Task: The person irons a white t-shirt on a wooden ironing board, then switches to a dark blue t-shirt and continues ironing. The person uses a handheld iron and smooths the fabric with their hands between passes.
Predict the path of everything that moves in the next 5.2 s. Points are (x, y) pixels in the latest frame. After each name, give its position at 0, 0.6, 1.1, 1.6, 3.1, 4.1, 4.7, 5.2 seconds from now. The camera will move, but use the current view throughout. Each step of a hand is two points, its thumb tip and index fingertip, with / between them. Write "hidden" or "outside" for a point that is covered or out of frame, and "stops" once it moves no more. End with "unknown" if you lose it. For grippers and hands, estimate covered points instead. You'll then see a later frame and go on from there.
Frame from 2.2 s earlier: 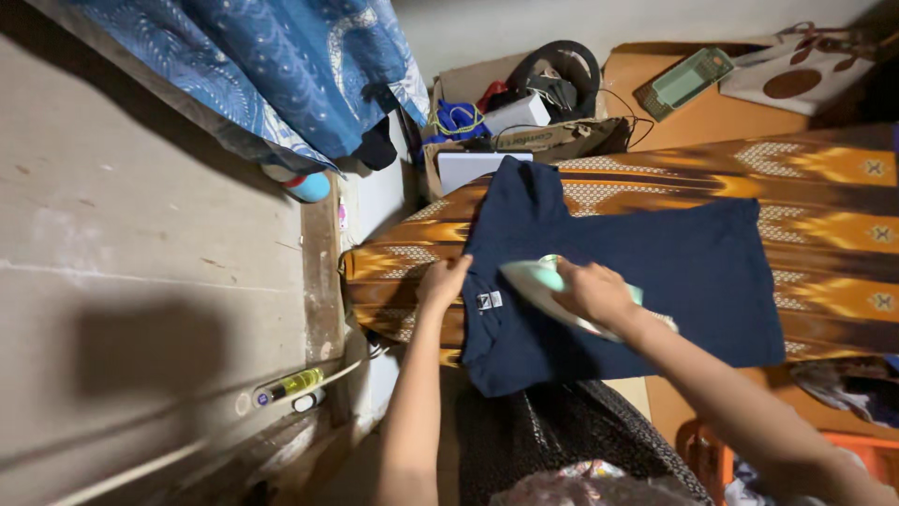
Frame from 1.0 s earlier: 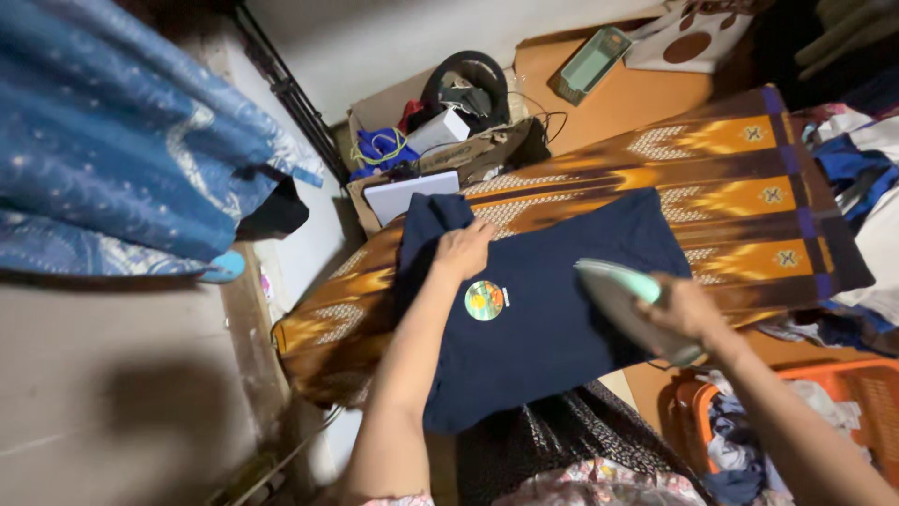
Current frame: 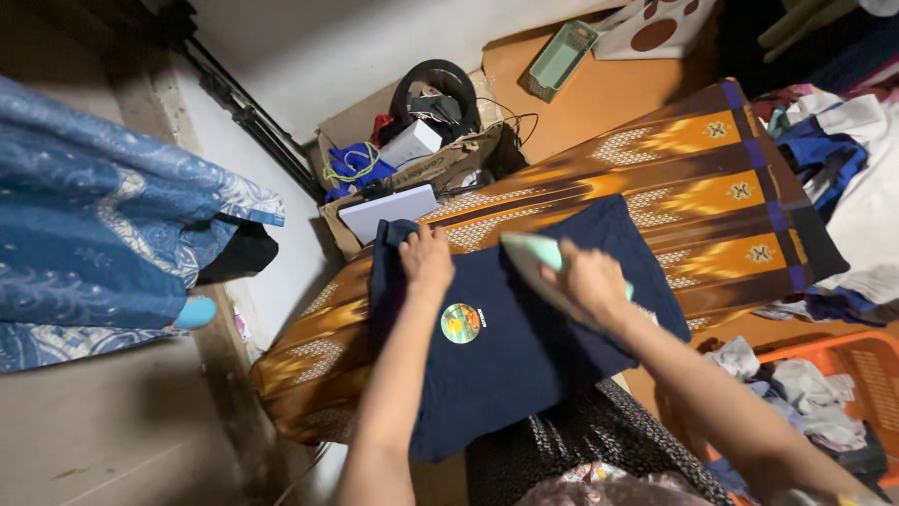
navy blue printed t-shirt: (513, 326) (518, 325) (518, 325) (518, 325) (567, 339) stops
mint green and white iron: (562, 278) (610, 279) (635, 285) (628, 216) (748, 192) (728, 201) (594, 248) (540, 241)
left hand: (442, 257)/(439, 238) (534, 294)/(511, 256) (537, 292)/(515, 253) (539, 293)/(517, 253) (487, 244)/(474, 242) (481, 247)/(461, 259) (483, 271)/(471, 281) (463, 282)/(458, 289)
right hand: (542, 269)/(565, 258) (594, 268)/(619, 259) (625, 271)/(646, 264) (612, 195)/(633, 189) (654, 195)/(647, 175) (697, 182)/(735, 152) (570, 249)/(579, 216) (521, 256)/(524, 233)

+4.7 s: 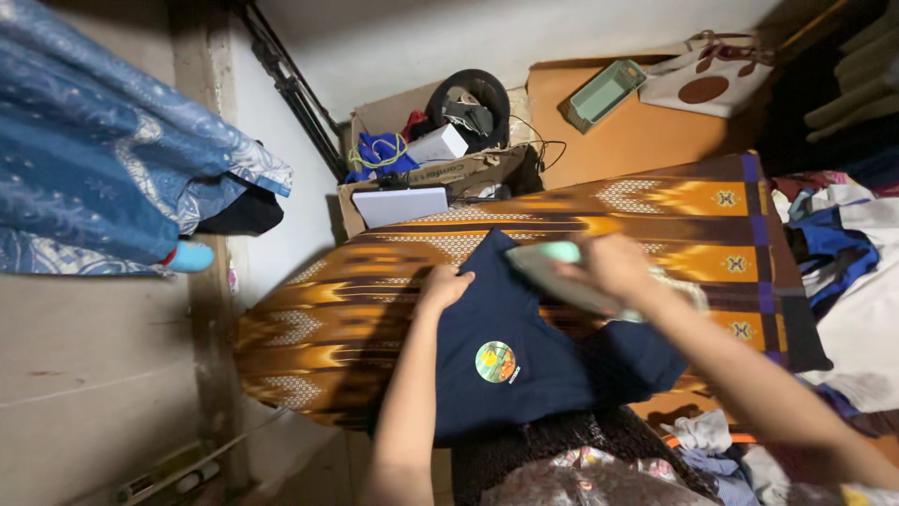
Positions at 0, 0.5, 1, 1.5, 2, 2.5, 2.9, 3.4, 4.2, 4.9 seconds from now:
navy blue printed t-shirt: (541, 365) (540, 359) (537, 360) (535, 356) (534, 358) (532, 375) (529, 409) (562, 491) (549, 237) (512, 294)
mint green and white iron: (573, 277) (521, 258) (471, 276) (479, 274) (521, 262) (704, 277) (748, 345) stops
left hand: (473, 275)/(460, 281) (452, 280)/(446, 286) (454, 308)/(437, 287) (454, 304)/(442, 287) (454, 285)/(437, 274) (466, 297)/(455, 298) (445, 342)/(443, 346) outside/(249, 482) (311, 285)/(295, 292) (395, 347)/(383, 330)
right hand: (556, 272)/(574, 243) (508, 268)/(517, 246) (455, 288)/(465, 267) (470, 288)/(481, 266) (491, 258)/(509, 239) (679, 238)/(708, 208) (605, 390)/(608, 350) (889, 350)/outside (815, 276)/(827, 271) (660, 370)/(651, 359)

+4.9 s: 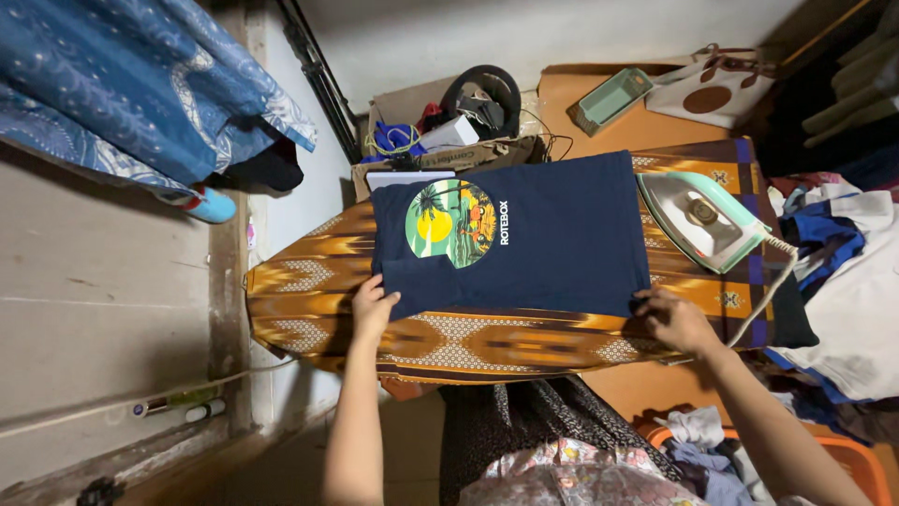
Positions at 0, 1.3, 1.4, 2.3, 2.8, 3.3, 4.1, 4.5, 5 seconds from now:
navy blue printed t-shirt: (513, 239) (513, 242) (513, 239) (508, 242) (497, 237) (495, 242) (496, 246) (498, 246) (491, 237)
mint green and white iron: (702, 219) (634, 267) (611, 271) (580, 283) (397, 270) (546, 286) (503, 308) (436, 355) (429, 355)
left hand: (397, 295)/(386, 280) (457, 320)/(458, 317) (455, 322)/(458, 322) (387, 263)/(378, 264) (373, 276)/(370, 281) (399, 299)/(389, 300) (393, 279)/(388, 281) (396, 275)/(391, 275) (290, 327)/(255, 341)
right hand: (649, 322)/(641, 313) (635, 257)/(648, 235) (599, 270)/(613, 256) (589, 288)/(603, 272) (409, 283)/(414, 264) (572, 288)/(590, 271) (515, 293)/(540, 281) (431, 355)/(447, 336) (420, 359)/(432, 339)

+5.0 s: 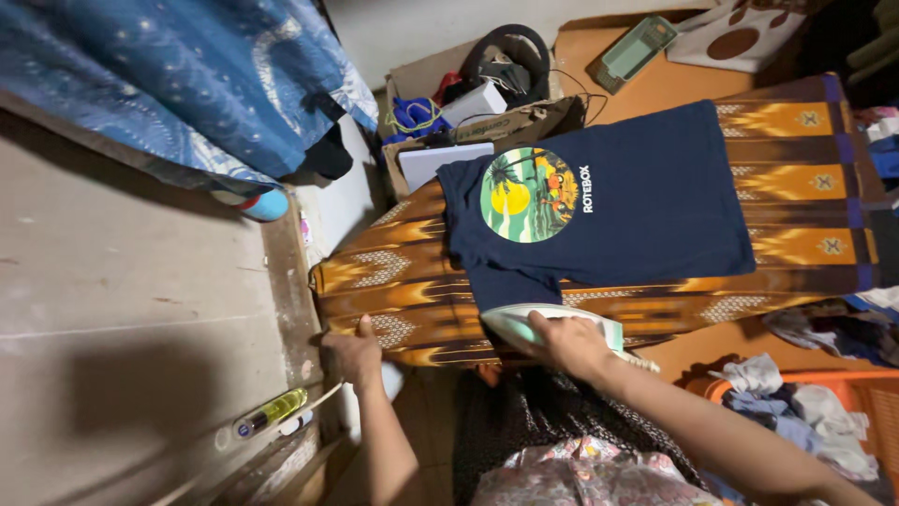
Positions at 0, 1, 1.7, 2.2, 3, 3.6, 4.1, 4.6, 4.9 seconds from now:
navy blue printed t-shirt: (590, 205) (612, 202) (611, 197) (616, 189) (669, 264) (638, 257) (603, 238) (605, 237) (597, 241)
mint green and white iron: (551, 333) (660, 209) (824, 192) (851, 194) (851, 194) (851, 194) (824, 181) (656, 242) (565, 210)
left hand: (367, 317)/(332, 335) (480, 242)/(476, 257) (453, 249)/(453, 261) (455, 211)/(453, 223) (489, 308)/(480, 327) (481, 329)/(463, 331) (440, 250)/(434, 255) (445, 246)/(425, 241) (444, 249)/(426, 244)
right hand: (522, 339)/(531, 317) (648, 179)/(670, 173) (811, 160)/(843, 155) (710, 222)/(721, 225) (847, 250)/(835, 262) (805, 278)/(813, 274) (820, 152)/(852, 155) (646, 245)/(659, 224) (543, 219)/(553, 195)

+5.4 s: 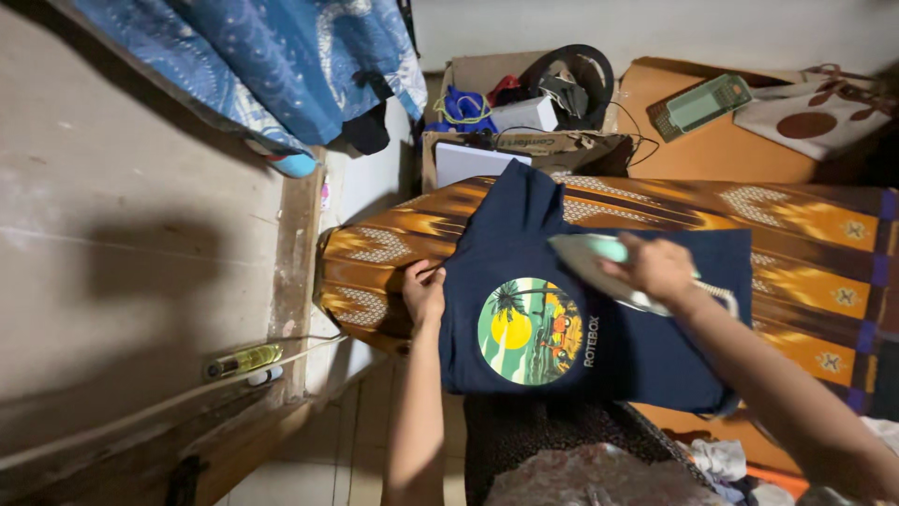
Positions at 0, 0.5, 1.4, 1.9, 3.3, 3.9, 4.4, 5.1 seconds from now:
navy blue printed t-shirt: (590, 302) (598, 311) (592, 319) (588, 318) (592, 307) (590, 318) (613, 308) (591, 327)
mint green and white iron: (611, 270) (665, 335) (750, 289) (738, 344) (507, 201) (691, 276) (807, 299) (863, 291)
left hand: (442, 270)/(426, 262) (471, 260)/(459, 259) (478, 249)/(456, 233) (466, 235)/(453, 245) (458, 251)/(458, 258) (457, 253)/(454, 256) (620, 237)/(616, 209) (684, 314)/(671, 308)
right hand: (597, 266)/(619, 238) (650, 345)/(666, 323) (746, 266)/(773, 264) (722, 323)/(744, 324) (476, 189)/(493, 176) (684, 255)/(715, 256) (802, 273)/(832, 270) (696, 351)/(746, 297)

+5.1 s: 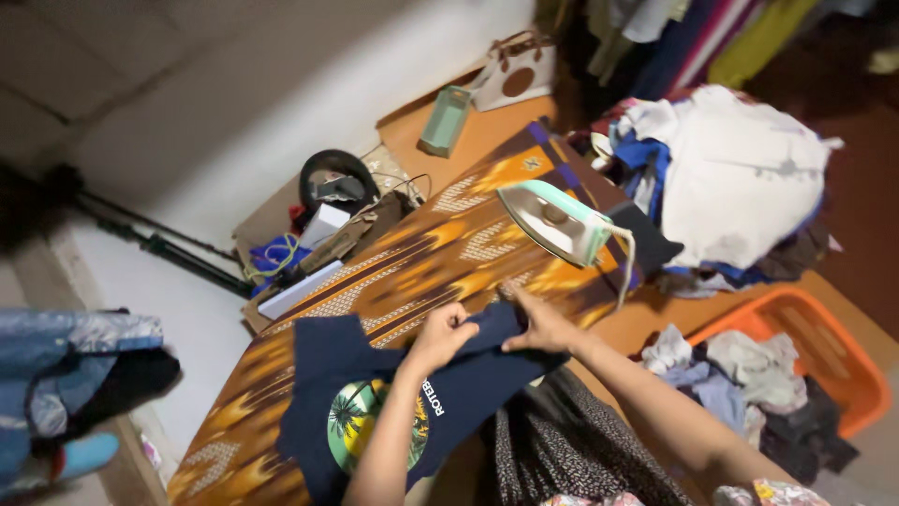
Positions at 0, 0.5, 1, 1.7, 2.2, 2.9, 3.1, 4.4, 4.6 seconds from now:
navy blue printed t-shirt: (428, 391) (566, 434) (888, 351) outside (754, 173) hidden hidden hidden hidden
mint green and white iron: (555, 221) (555, 221) (555, 221) (555, 221) (555, 221) (578, 221) (565, 219) (561, 265) (592, 260)
left hand: (475, 328)/(463, 331) (533, 407)/(515, 384) (730, 264)/(754, 187) outside (674, 292)/(688, 282) (382, 490)/(389, 495) outside/(371, 504) outside outside
right hand: (502, 349)/(505, 278) (698, 440)/(694, 417) outside outside (812, 278)/(801, 265) (568, 199)/(579, 181) (562, 203)/(577, 196) (574, 214)/(570, 209) (619, 215)/(612, 209)

